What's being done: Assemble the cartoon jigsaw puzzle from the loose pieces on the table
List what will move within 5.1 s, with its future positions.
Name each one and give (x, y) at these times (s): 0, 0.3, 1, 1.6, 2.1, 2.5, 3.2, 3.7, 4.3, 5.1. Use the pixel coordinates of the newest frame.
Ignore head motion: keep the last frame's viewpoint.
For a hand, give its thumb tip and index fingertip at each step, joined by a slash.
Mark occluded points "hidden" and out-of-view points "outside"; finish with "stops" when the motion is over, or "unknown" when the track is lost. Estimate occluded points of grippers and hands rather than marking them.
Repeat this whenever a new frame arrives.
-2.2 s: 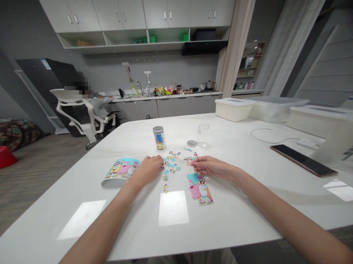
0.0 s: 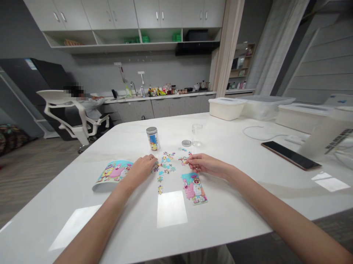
white and green patterned puzzle piece: hidden hidden hidden hidden hidden hidden hidden hidden (171, 170) (180, 183)
left hand: (152, 164)/(157, 164) (153, 165)/(158, 162) (167, 171)/(168, 162) (165, 172)/(168, 163) (166, 174)/(169, 167) (151, 166)/(159, 164) (157, 166)/(163, 165) (164, 170)/(169, 167) (170, 170)/(171, 172) (176, 183)/(181, 185)
right hand: (187, 163)/(187, 165) (186, 163)/(186, 164) (186, 163)/(187, 164) (189, 158)/(188, 158) (198, 150)/(195, 152) (192, 165)/(185, 162) (201, 161)/(194, 161) (201, 161)/(193, 162) (200, 161)/(192, 162) (194, 163)/(188, 165)

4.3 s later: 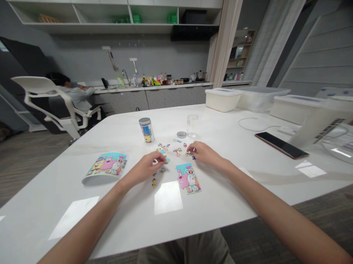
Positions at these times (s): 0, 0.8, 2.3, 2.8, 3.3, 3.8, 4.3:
white and green patterned puzzle piece: (165, 162) (173, 175) (178, 186) (176, 193) stops
left hand: (164, 162)/(165, 164) (170, 175)/(175, 177) (177, 186)/(179, 187) (176, 191)/(180, 193) (175, 193)/(178, 196) (173, 191)/(177, 194) (178, 201)/(177, 194)
right hand: (194, 153)/(187, 154) (188, 155)/(183, 157) stops

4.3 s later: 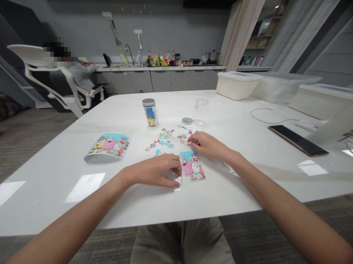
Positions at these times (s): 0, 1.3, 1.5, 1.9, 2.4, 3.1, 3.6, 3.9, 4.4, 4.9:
white and green patterned puzzle piece: (179, 180) (181, 178) (181, 178) (181, 178) (170, 174) (171, 173) (171, 173) (171, 173) (171, 173) hidden
small multicolored puzzle piece: hidden hidden hidden hidden (194, 141) (183, 152) (183, 156) (184, 164) (186, 173) hidden
left hand: (179, 186)/(178, 180) (180, 184)/(178, 180) (180, 184)/(178, 179) (180, 183)/(178, 179) (174, 181)/(171, 174) (183, 156)/(183, 153) (183, 158)/(183, 157) (184, 164)/(185, 165) (186, 178)/(189, 181) (183, 185)/(185, 188)
right hand: (192, 143)/(188, 145) (206, 138)/(202, 140) (202, 139)/(198, 140) (196, 142)/(193, 142) (194, 143)/(194, 142) (186, 152)/(186, 153) (188, 155)/(186, 156) (195, 165)/(189, 168) (192, 170)/(188, 169) (193, 171)/(188, 168)

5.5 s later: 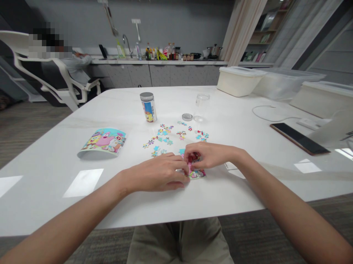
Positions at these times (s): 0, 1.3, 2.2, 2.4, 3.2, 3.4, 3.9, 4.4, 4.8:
left hand: (182, 185)/(187, 186) (177, 180)/(179, 177) (177, 179)/(177, 176) (179, 180)/(179, 175) (179, 183)/(179, 187) (178, 181)/(181, 186) (176, 179)/(172, 171) (179, 177)/(176, 174) (182, 180)/(177, 177)
right hand: (192, 169)/(188, 166) (192, 168)/(187, 166) (192, 168)/(187, 165) (193, 168)/(188, 166) (193, 168)/(187, 166) (193, 167)/(187, 165) (192, 147)/(188, 149) (193, 147)/(192, 150) (192, 147)/(191, 150)

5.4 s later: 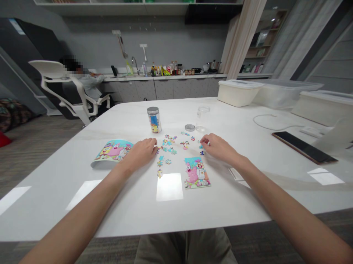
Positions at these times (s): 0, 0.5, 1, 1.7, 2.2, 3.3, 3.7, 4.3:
left hand: (155, 146)/(155, 147) (160, 148)/(164, 149) (156, 146)/(160, 147) (160, 148)/(160, 149) (161, 148)/(163, 151) (162, 149)/(162, 149) (170, 155)/(171, 150) (165, 146)/(168, 147)
right hand: (204, 143)/(201, 145) (201, 145)/(200, 147) (201, 146)/(200, 148) (207, 145)/(204, 147) (221, 145)/(216, 145) (204, 148)/(206, 147) (208, 146)/(207, 144) (208, 146)/(206, 145)

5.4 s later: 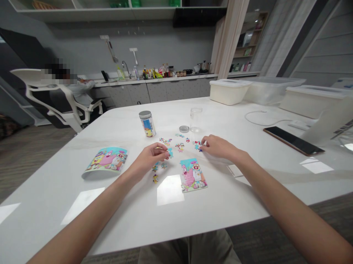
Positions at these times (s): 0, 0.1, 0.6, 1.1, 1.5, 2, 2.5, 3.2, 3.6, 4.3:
turquoise puzzle piece: (170, 152) (171, 153) (172, 155) (175, 159) (176, 161) (176, 162) (180, 162) stops
left hand: (170, 154)/(167, 151) (171, 154)/(167, 151) (173, 157)/(167, 154) (173, 161)/(172, 158) (172, 161)/(177, 160) (175, 164)/(177, 163) (177, 164)/(178, 163) (176, 169)/(181, 169) (177, 169)/(182, 166) (144, 157)/(134, 165)
right hand: (202, 147)/(201, 146) (202, 147)/(201, 146) (201, 146)/(200, 146) (197, 146)/(195, 146) (190, 157)/(188, 161) (192, 157)/(189, 161) (193, 168)/(189, 169) (193, 169)/(190, 170) (193, 161)/(185, 161) (203, 146)/(199, 146)

